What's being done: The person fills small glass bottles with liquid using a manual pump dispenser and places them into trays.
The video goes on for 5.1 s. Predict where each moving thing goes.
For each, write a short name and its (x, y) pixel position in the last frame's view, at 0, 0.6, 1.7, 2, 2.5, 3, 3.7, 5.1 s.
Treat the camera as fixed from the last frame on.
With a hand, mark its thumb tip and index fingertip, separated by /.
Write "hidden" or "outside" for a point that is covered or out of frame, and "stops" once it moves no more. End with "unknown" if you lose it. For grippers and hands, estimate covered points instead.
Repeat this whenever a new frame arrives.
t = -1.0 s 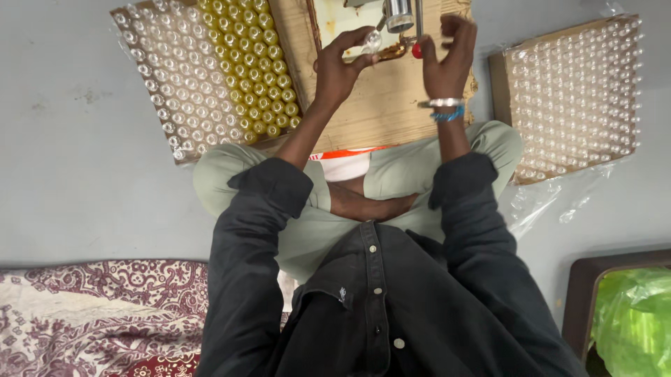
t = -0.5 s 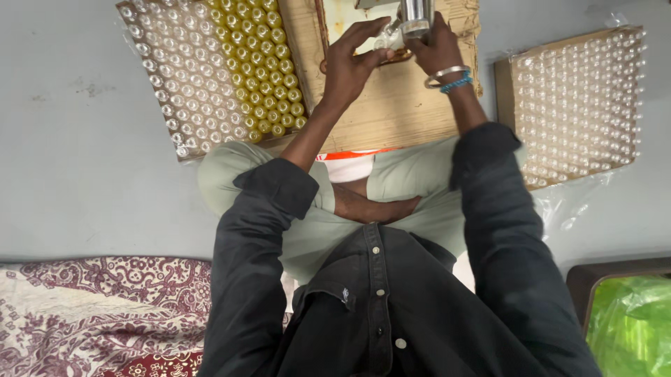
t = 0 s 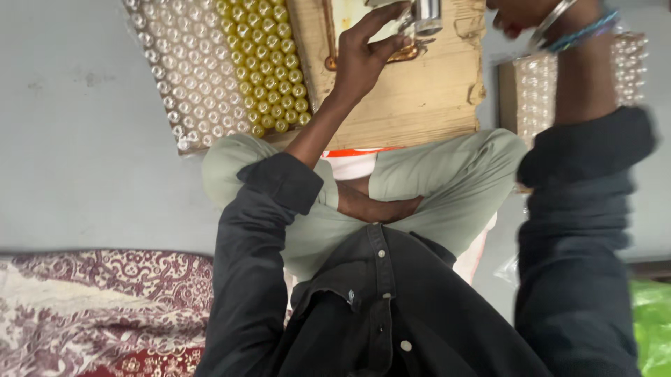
small glass bottle: (405, 21) (407, 23) (407, 25) (407, 27) (406, 29) (404, 30) (402, 39) hidden
pump lever with red knob: (511, 30) hidden hidden hidden hidden hidden (449, 55) (449, 55)
left hand: (404, 40)/(404, 6) (402, 35)/(401, 8) (406, 43)/(402, 8) (407, 45)/(405, 10) (407, 46)/(404, 11) (407, 50)/(405, 15) (404, 56)/(402, 22) outside
right hand: (478, 7)/(478, 6) (427, 14)/(434, 13) (423, 15)/(428, 13) (423, 16)/(428, 14) (424, 16)/(428, 14) (423, 12)/(425, 11) (444, 79)/(461, 71) (426, 105)/(435, 101)

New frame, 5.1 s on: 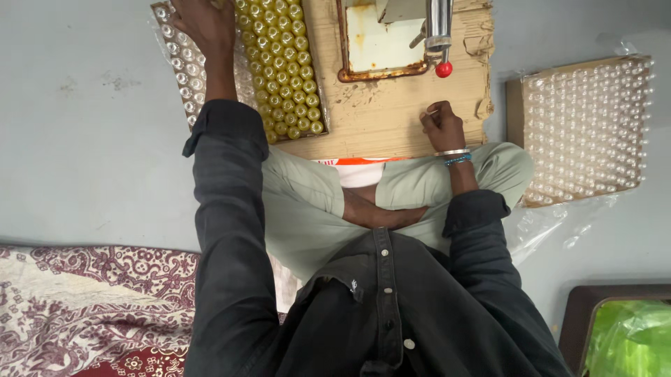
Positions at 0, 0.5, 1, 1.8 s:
right hand: (423, 115)/(432, 112) (422, 116)/(430, 111) (415, 110)/(422, 104) (426, 61)/(437, 52)

